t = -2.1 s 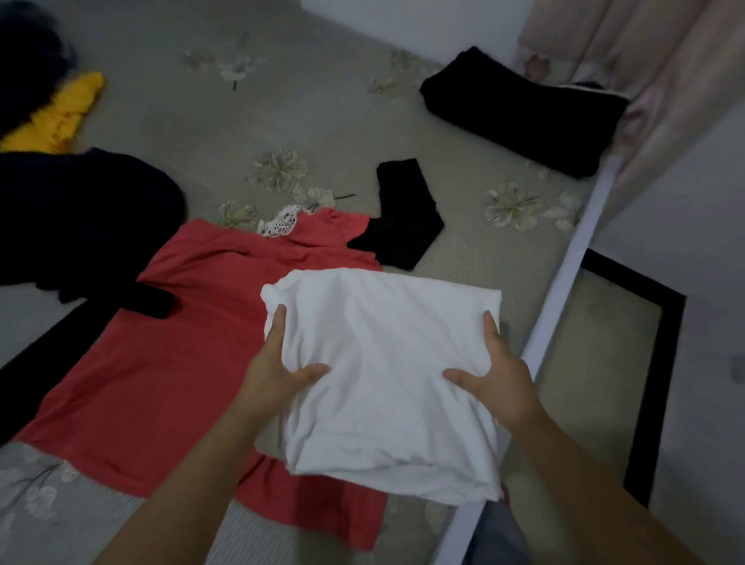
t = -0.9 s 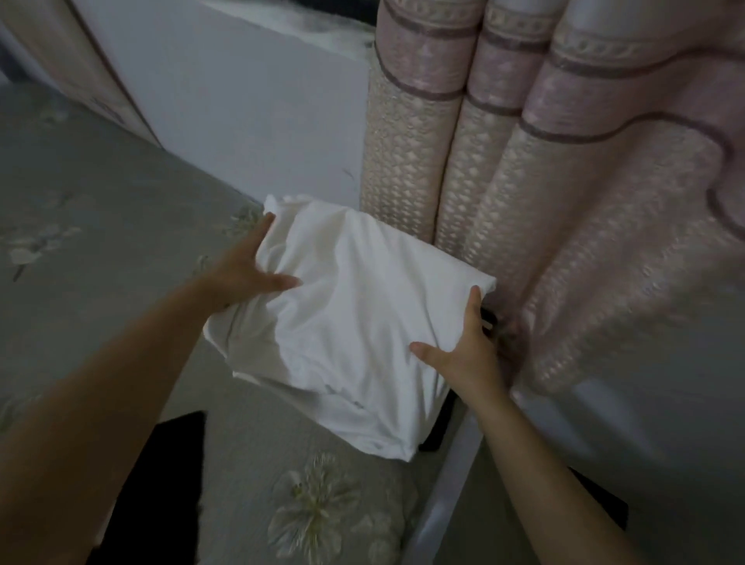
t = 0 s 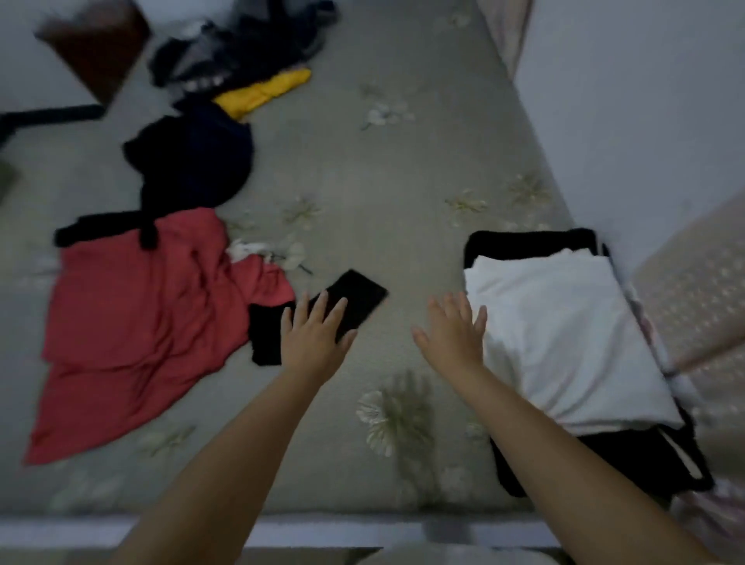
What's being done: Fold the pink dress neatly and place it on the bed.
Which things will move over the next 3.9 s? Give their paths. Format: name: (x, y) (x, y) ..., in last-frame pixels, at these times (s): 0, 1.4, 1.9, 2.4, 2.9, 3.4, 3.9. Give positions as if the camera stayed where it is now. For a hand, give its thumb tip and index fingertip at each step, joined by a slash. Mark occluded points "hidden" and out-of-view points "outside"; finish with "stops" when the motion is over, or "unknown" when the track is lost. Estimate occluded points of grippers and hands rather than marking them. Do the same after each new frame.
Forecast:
pink dress with black sleeves and lace collar: (145, 315) (119, 309) (110, 312) (100, 309) (86, 322) (65, 326) (25, 352)
left hand: (353, 325)/(342, 291) (135, 356)/(138, 349) (198, 328)/(197, 310) (178, 353)/(182, 354) (136, 373)/(139, 374) (117, 377)/(109, 359) outside
right hand: (414, 323)/(429, 290) (239, 296)/(260, 281) (216, 392)/(227, 376) (221, 362)/(245, 358) (169, 452)/(171, 411) (194, 428)/(196, 404) (110, 419)/(121, 403)

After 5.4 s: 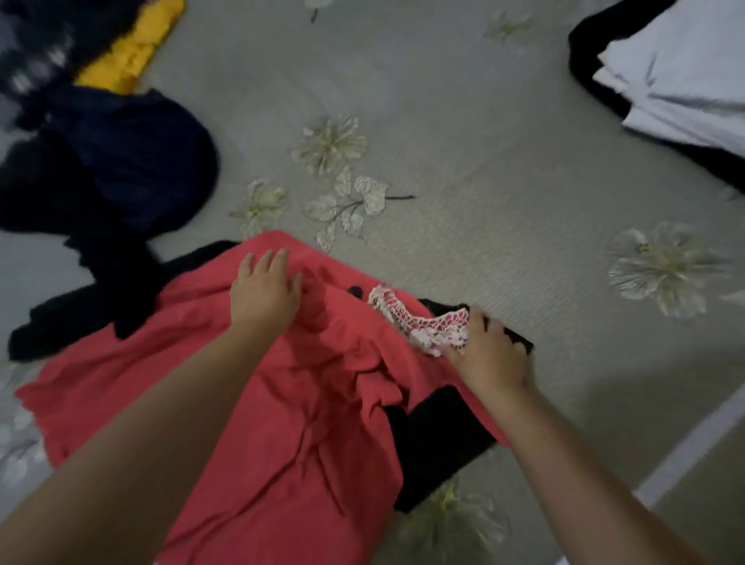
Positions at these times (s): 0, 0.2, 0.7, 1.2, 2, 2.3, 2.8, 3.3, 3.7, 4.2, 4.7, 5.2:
pink dress with black sleeves and lace collar: (279, 408) (295, 391) (290, 393) (316, 384) (334, 361) (241, 373) hidden hidden hidden hidden outside outside
left hand: (292, 274)/(279, 246) (314, 244)/(312, 224) (318, 281)/(306, 273) (359, 279)/(350, 269) (331, 210)/(321, 195) (132, 134)/(119, 73) unknown
right hand: (443, 339)/(476, 307) (438, 368)/(461, 340) (468, 341)/(478, 324) (503, 304)/(535, 292) (512, 304)/(524, 295) (440, 230)/(445, 113) unknown

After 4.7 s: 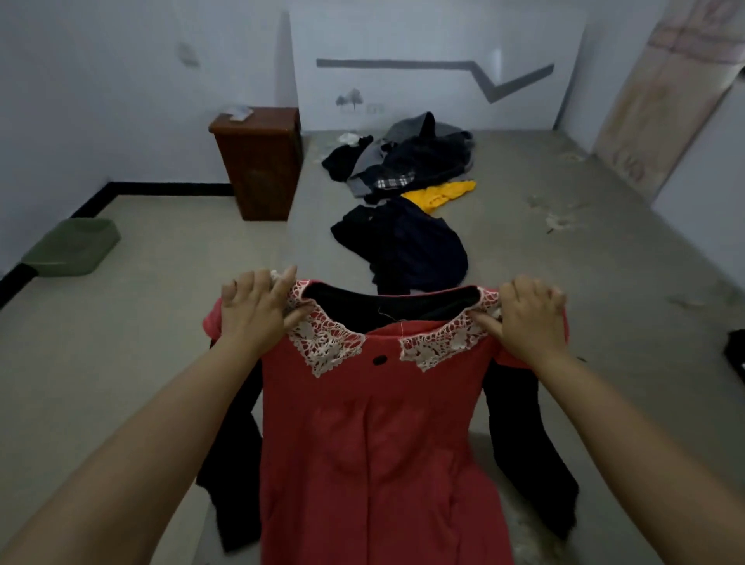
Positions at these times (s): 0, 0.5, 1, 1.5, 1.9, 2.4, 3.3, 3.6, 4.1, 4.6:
pink dress with black sleeves and lace collar: (378, 466) (376, 357) (376, 392) (376, 415) (399, 448) (404, 481) (390, 455) (429, 428) (461, 402) (443, 422)
left hand: (326, 299)/(288, 282) (332, 252)/(317, 232) (331, 394)/(318, 377) (314, 470)/(288, 443) (323, 492)/(293, 460) (282, 564)/(257, 534) (447, 424)/(435, 411) (517, 385)/(506, 369) (538, 387)/(525, 366) (450, 385)/(425, 367)
right hand: (471, 314)/(512, 314) (437, 254)/(461, 236) (436, 399)/(463, 395) (465, 457)/(474, 462) (536, 503)/(543, 500) (526, 541)/(536, 507) (554, 424)/(571, 423) (652, 388)/(675, 384) (642, 393)/(668, 388) (558, 346)/(574, 332)

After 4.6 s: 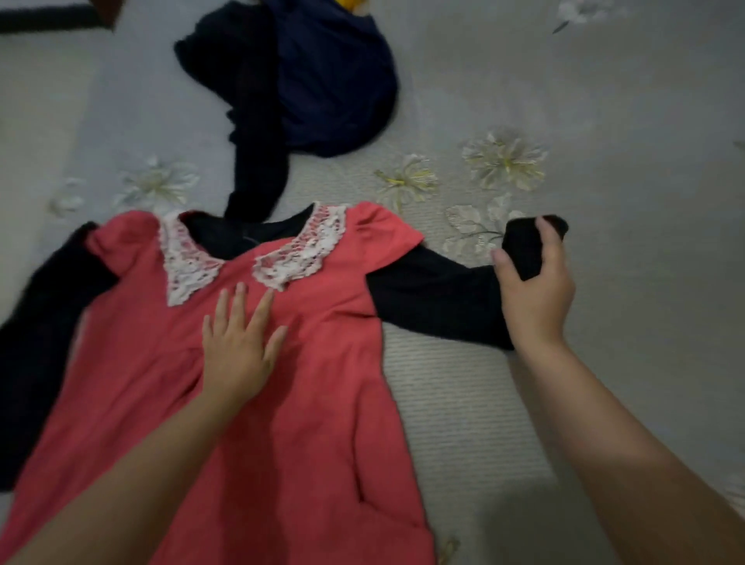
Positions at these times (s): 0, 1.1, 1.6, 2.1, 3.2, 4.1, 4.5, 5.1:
pink dress with black sleeves and lace collar: (239, 408) (136, 400) (177, 399) (214, 386) (196, 372) (215, 381) (215, 406) (205, 475)
left hand: (286, 327)/(264, 291) outside (216, 254)/(218, 215) (125, 316)/(118, 296) (85, 255)/(103, 250) (101, 315)/(103, 292) (100, 347)/(81, 312) outside
right hand: (496, 247)/(537, 216) (144, 330)/(174, 313) (317, 316)/(336, 298) (285, 318)/(303, 297) (333, 302)/(323, 300) (368, 274)/(374, 250) (374, 320)/(398, 298) outside/(457, 560)

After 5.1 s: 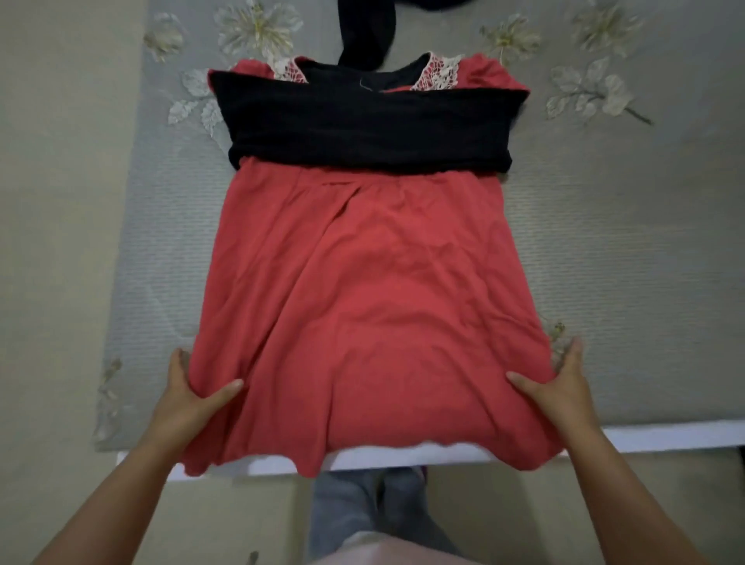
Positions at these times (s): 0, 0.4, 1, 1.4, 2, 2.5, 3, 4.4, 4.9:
pink dress with black sleeves and lace collar: (372, 274) (385, 305) (387, 246) (371, 164) (386, 172) (383, 179) (410, 211) (444, 282) (489, 186)
left hand: (248, 382)/(189, 345) (246, 439)/(196, 382) (220, 250)/(148, 206) (228, 126)/(180, 98) (231, 155)/(202, 120) (268, 202)/(214, 185) (294, 274)/(239, 256) (440, 234)/(427, 174) (484, 73)/outside
right hand: (503, 377)/(575, 333) (538, 403)/(575, 340) (570, 248)/(613, 215) (541, 134)/(571, 123) (605, 92)/(572, 114) (523, 187)/(542, 208) (604, 197)/(635, 209) (493, 315)/(567, 319) (652, 151)/outside

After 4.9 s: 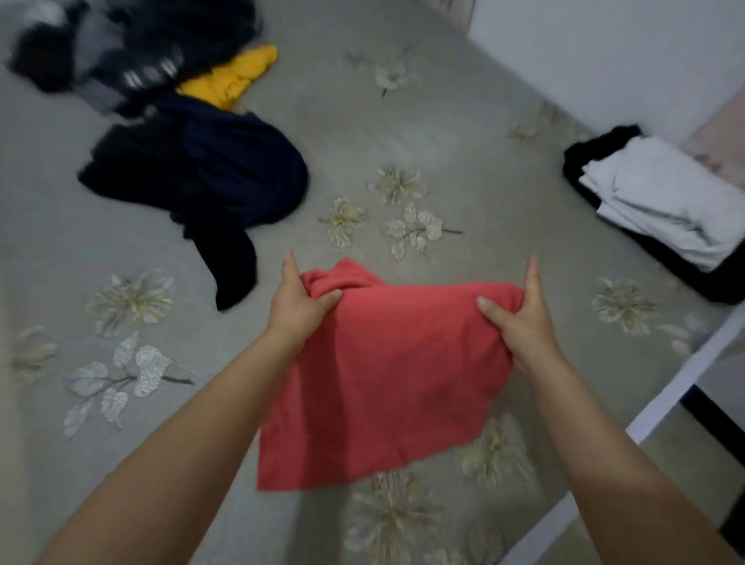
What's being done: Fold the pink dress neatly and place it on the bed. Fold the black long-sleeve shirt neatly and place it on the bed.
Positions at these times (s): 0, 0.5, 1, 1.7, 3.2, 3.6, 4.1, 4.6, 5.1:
pink dress with black sleeves and lace collar: (384, 367) (338, 270) (327, 410) (356, 392) outside outside outside outside hidden
left hand: (338, 291)/(286, 246) (241, 302)/(192, 261) (238, 453)/(186, 435) (303, 397)/(254, 351) outside (678, 139)/(659, 119) (677, 171)/(667, 152) (707, 157)/(665, 137) outside
right hand: (472, 300)/(527, 254) (446, 312)/(503, 257) (439, 423)/(484, 404) (410, 394)/(449, 352) outside outside (728, 169)/(731, 155) (716, 95)/(682, 64) (697, 332)/(630, 283)

